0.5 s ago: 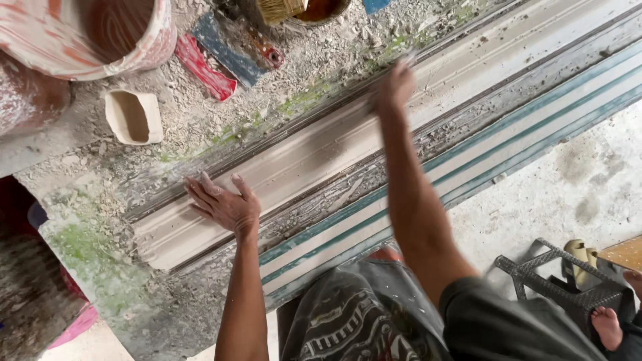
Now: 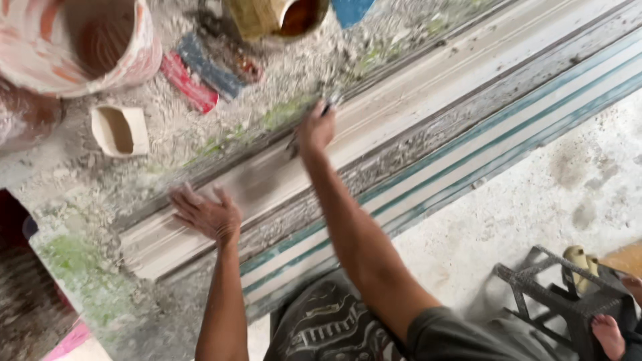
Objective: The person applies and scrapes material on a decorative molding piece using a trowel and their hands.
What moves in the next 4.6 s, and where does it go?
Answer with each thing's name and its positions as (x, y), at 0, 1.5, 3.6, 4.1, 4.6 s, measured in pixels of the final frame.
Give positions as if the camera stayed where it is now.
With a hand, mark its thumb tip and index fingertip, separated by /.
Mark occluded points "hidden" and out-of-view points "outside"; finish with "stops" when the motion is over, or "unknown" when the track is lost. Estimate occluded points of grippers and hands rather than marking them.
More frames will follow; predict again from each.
small metal scraper: (313, 125) (464, 43) outside outside outside
left hand: (220, 186)/(187, 186) (358, 99)/(325, 98) (506, 10)/(482, 13) outside outside
right hand: (324, 104)/(326, 107) (469, 29)/(478, 11) outside outside outside

